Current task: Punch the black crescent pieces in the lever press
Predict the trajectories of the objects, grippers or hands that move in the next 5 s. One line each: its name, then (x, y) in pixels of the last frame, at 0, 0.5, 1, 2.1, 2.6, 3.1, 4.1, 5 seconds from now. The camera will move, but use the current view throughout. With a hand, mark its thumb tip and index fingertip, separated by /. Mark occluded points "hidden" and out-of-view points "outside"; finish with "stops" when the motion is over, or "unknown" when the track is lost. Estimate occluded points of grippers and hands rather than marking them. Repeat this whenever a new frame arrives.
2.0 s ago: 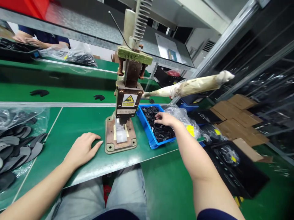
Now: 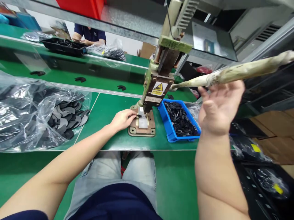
tape-wrapped press lever: (227, 75) (222, 79) (186, 113) (180, 113) (180, 113) (180, 114) (182, 113) (180, 111)
black crescent piece: hidden hidden hidden (91, 116) (108, 117) (125, 118) (145, 111) (144, 114)
left hand: (135, 116)/(137, 116) (138, 117)/(141, 117) (139, 116)/(142, 116) (92, 122)/(91, 117) (108, 120)/(108, 119) (123, 122)/(127, 117) (145, 115)/(139, 116) (104, 112)/(98, 106)
right hand: (206, 106)/(232, 75) (239, 70)/(220, 85) (185, 128)/(184, 134) (180, 133)/(181, 135) stops

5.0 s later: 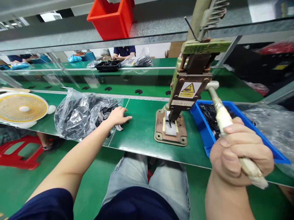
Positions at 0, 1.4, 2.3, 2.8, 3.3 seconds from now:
tape-wrapped press lever: (224, 120) (225, 122) (243, 112) outside outside
thin black plastic strip: (170, 121) (170, 121) (170, 122) (164, 131) (169, 143)
black crescent piece: (170, 120) (170, 120) (168, 120) (148, 132) (152, 146)
black crescent piece: hidden (164, 118) (164, 121) (156, 130) (160, 140)
left hand: (132, 117)/(128, 112) (169, 119)/(163, 120) (168, 120)/(164, 123) (162, 128)/(155, 130) (165, 138)/(158, 141)
right hand: (224, 151)/(228, 154) (224, 150)/(229, 155) (274, 131)/(278, 125) (174, 135)/(178, 126) (165, 141)/(165, 142)

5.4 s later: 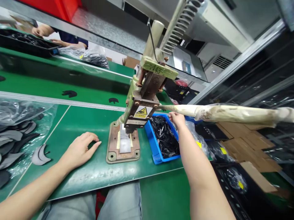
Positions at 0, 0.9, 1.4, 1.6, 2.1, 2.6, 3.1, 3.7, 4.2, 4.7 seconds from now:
tape-wrapped press lever: (221, 113) (221, 113) (221, 113) (221, 113) (221, 113) (221, 113) (216, 116) (208, 164) (165, 149) (165, 147)
thin black plastic strip: hidden hidden (145, 148) (116, 166) (113, 181) (112, 186) (122, 133) (125, 134) stops
black crescent piece: (40, 157) (40, 157) (40, 157) (40, 157) (40, 157) (40, 157) (40, 157) (40, 157) (40, 157) (36, 147)
left hand: (100, 144)/(99, 142) (99, 145)/(97, 145) (96, 150)/(96, 146) (105, 178)/(107, 166) (108, 191)/(112, 183) (115, 192)/(111, 186) (118, 135)/(118, 135) (122, 136)/(123, 137) (122, 138)/(122, 134) (47, 153)/(40, 139)
right hand: (168, 111)/(169, 112) (162, 135)/(163, 135) (147, 150)/(147, 144) (126, 172)/(124, 165) (119, 183)/(116, 174) (116, 188)/(108, 183) (197, 130)/(212, 95) (243, 170)/(213, 162) (175, 180)/(169, 179) (172, 179)/(171, 174)

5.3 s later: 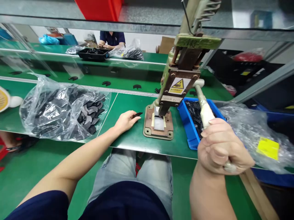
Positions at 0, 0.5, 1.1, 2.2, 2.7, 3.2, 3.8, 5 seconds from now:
tape-wrapped press lever: (208, 116) (211, 117) (214, 117) hidden hidden (206, 115) (207, 116) (208, 117)
black crescent piece: (137, 114) (141, 116) (157, 116) stops
black crescent piece: hidden hidden hidden hidden (106, 108) (115, 114) (137, 119) (152, 113)
left hand: (140, 118)/(137, 117) (144, 111)/(141, 117) (161, 115)/(153, 118) (102, 110)/(100, 108) (108, 111)/(111, 107) (114, 118)/(113, 113) (137, 125)/(140, 117) (159, 112)/(155, 115)
right hand: (212, 147)/(208, 153) (218, 147)/(211, 154) (218, 149)/(212, 155) unknown

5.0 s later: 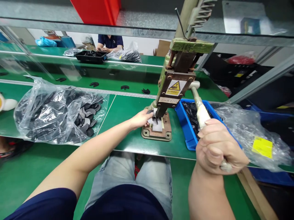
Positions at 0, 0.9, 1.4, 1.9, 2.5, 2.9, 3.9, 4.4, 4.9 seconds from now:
tape-wrapped press lever: (204, 117) (204, 116) (208, 114) (288, 59) stops
thin black plastic strip: (157, 118) (157, 118) (156, 118) (149, 124) (154, 142) (151, 137) (174, 133) hidden hidden
black crescent piece: (157, 119) (157, 119) (156, 117) (146, 124) (150, 142) (147, 139) (174, 131) hidden hidden
black crescent piece: (150, 114) (151, 115) (150, 117) (142, 124) (144, 140) (142, 136) (172, 134) hidden hidden
left hand: (156, 113)/(153, 116) (155, 116)/(148, 116) (155, 116)/(150, 118) (147, 121)/(140, 123) (148, 138)/(142, 140) (146, 132)/(140, 133) (146, 135)/(150, 127) (139, 124)/(138, 123) (139, 124)/(137, 124)
right hand: (209, 147)/(206, 153) (213, 147)/(207, 152) (231, 139)/(223, 149) (192, 119)/(212, 104) (148, 140)/(150, 140) (151, 140)/(149, 137) (181, 133)/(182, 133) (222, 89)/(222, 92) (212, 110)/(213, 112)

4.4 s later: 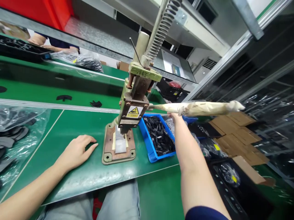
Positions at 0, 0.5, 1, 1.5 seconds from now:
left hand: (97, 145)/(97, 143) (98, 145)/(96, 145) (96, 148)/(95, 147) (95, 151)/(95, 146)
right hand: (167, 106)/(167, 108) (162, 122)/(163, 123) (155, 135)/(157, 135) (145, 148)/(144, 148)

